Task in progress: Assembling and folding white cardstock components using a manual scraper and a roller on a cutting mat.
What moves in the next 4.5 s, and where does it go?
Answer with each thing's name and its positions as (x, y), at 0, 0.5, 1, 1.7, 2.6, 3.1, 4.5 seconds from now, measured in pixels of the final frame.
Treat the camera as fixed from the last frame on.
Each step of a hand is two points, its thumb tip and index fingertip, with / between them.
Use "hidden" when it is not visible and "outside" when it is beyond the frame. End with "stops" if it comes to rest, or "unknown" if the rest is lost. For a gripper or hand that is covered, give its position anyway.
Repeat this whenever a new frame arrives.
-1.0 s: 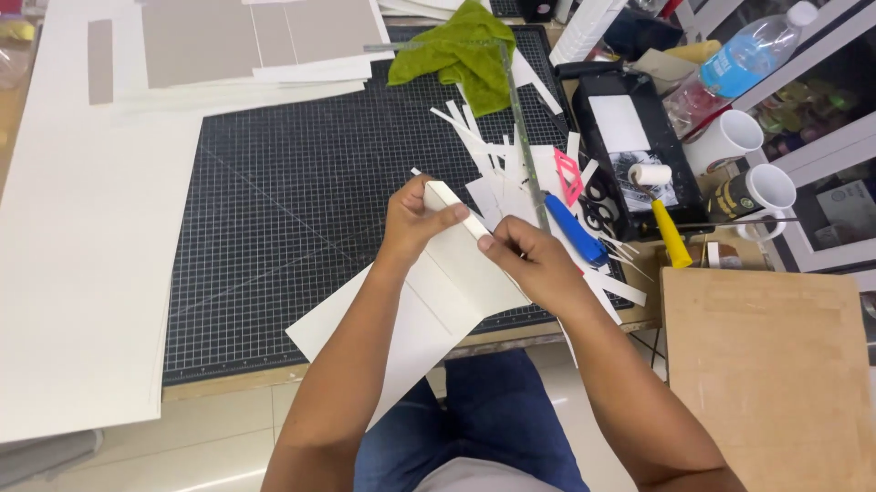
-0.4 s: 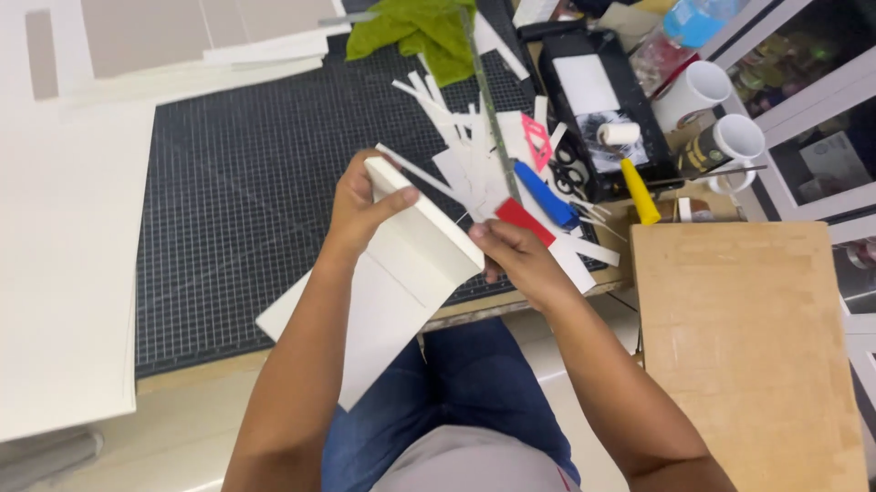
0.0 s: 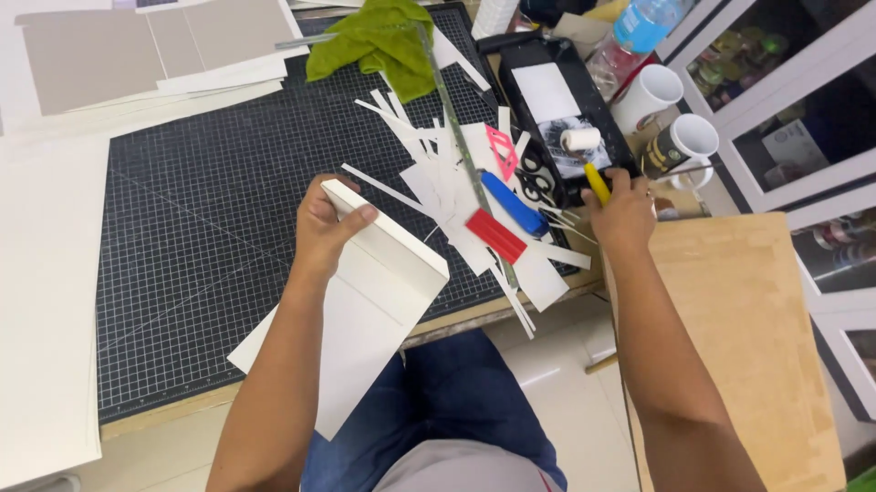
folded white cardstock piece: (367, 294) (366, 280) (369, 276) (368, 280) (359, 261) (344, 270) (346, 264)
yellow-handled glue roller: (591, 174) (589, 145) (603, 153) (605, 137) (496, 222) (469, 233) (530, 263)
left hand: (380, 210)/(356, 191) (383, 212)/(361, 192) (379, 206)/(360, 190) (380, 207)/(360, 189) (371, 162)/(336, 173) (368, 195)/(354, 175) (380, 217)/(369, 198)
right hand: (588, 192)/(612, 176) (588, 163)/(590, 140) (608, 168)/(608, 152) (612, 150)/(614, 138) (533, 255)/(526, 218) (511, 264)/(493, 228) (560, 291)/(548, 257)

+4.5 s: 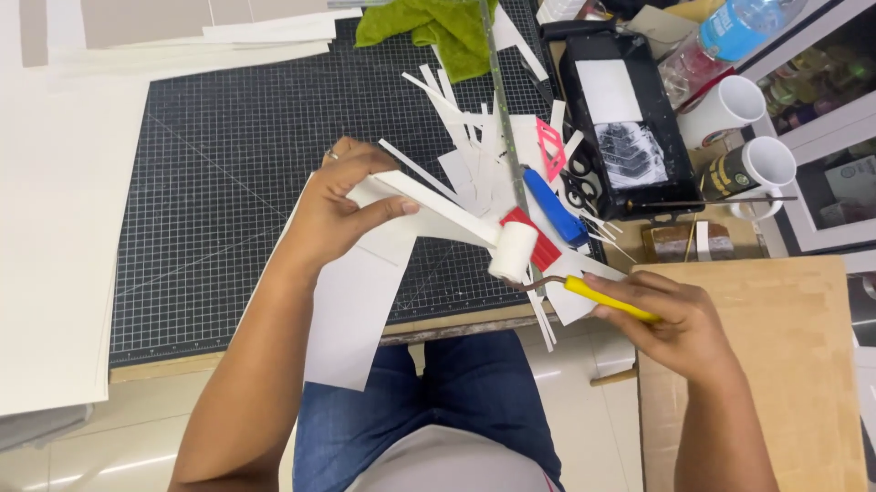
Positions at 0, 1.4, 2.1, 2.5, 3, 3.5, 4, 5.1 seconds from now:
folded white cardstock piece: (372, 256) (372, 260) (367, 276) (366, 281) (365, 290) (364, 292) (364, 284) (377, 266)
yellow-handled glue roller: (572, 284) (528, 257) (529, 258) (532, 256) (531, 249) (526, 244) (548, 257) (582, 290)
left hand: (414, 209)/(406, 187) (430, 193)/(432, 180) (440, 201)/(442, 190) (444, 205)/(445, 191) (443, 208)/(452, 200) (440, 212)/(448, 203) (441, 212)/(444, 199) (423, 224)/(429, 205)
right hand: (598, 317)/(591, 279) (552, 279)/(541, 258) (556, 284)/(546, 260) (560, 282)/(549, 256) (559, 280)/(550, 250) (551, 272)/(543, 244) (574, 285)/(565, 262) (606, 319)/(601, 280)

